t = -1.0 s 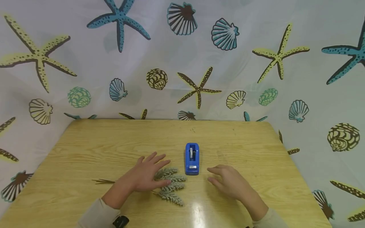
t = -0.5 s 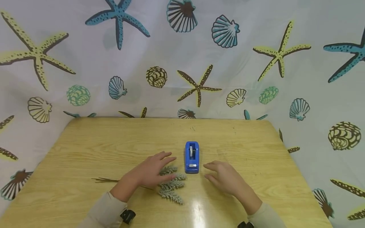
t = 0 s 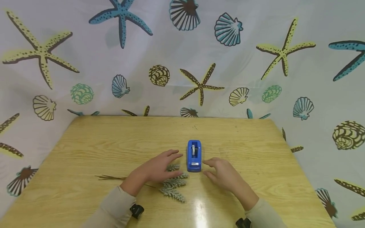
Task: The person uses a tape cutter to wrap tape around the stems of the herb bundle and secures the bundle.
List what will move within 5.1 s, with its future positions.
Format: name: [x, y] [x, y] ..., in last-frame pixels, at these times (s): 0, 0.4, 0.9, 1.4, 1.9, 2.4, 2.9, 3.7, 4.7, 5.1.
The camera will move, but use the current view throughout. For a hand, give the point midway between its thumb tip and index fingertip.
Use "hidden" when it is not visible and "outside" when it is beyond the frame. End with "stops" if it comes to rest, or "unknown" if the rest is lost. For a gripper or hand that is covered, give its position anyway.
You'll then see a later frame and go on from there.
right hand: [191, 162] [189, 161] [188, 160] [186, 159] [186, 159] [182, 158] [182, 157] [183, 157] [183, 160] [184, 162]

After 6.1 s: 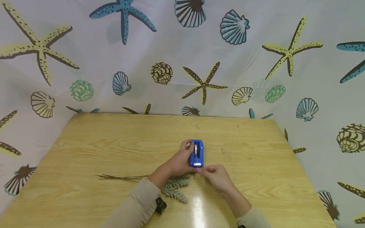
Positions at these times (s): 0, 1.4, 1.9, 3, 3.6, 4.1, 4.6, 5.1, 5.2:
strip of clear tape: [197, 166] [198, 171] [198, 172] [197, 175] [197, 177] [198, 178] stops
right hand: [186, 165] [188, 169] [187, 171] [187, 176] [188, 178] [188, 181] stops

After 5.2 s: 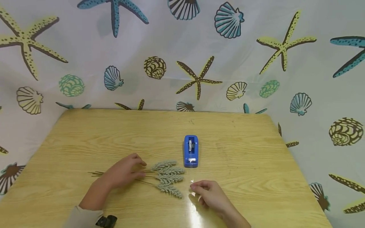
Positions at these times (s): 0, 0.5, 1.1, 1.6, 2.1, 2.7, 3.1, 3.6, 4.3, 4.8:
dried herb bundle: [151, 175] [150, 177] [150, 176] [150, 175] [152, 176] [156, 176] [160, 178] [169, 178] [180, 176] [187, 176]
strip of clear tape: [192, 176] [192, 175] [191, 175] [191, 174] [191, 176] [192, 172] [193, 170] stops
left hand: [141, 165] [126, 172] [122, 174] [122, 172] [124, 172] [128, 172] [132, 173] [142, 172] [154, 171] [161, 170]
right hand: [181, 179] [180, 180] [180, 180] [179, 178] [179, 178] [180, 175] [182, 172] stops

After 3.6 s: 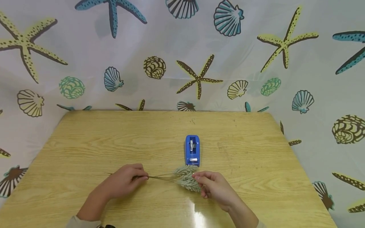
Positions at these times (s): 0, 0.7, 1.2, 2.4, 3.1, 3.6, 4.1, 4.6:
dried herb bundle: [171, 178] [181, 176] [188, 176] [204, 174] [210, 175] [210, 176] [203, 177] [203, 177]
left hand: [143, 172] [155, 171] [162, 170] [176, 169] [180, 169] [182, 170] stops

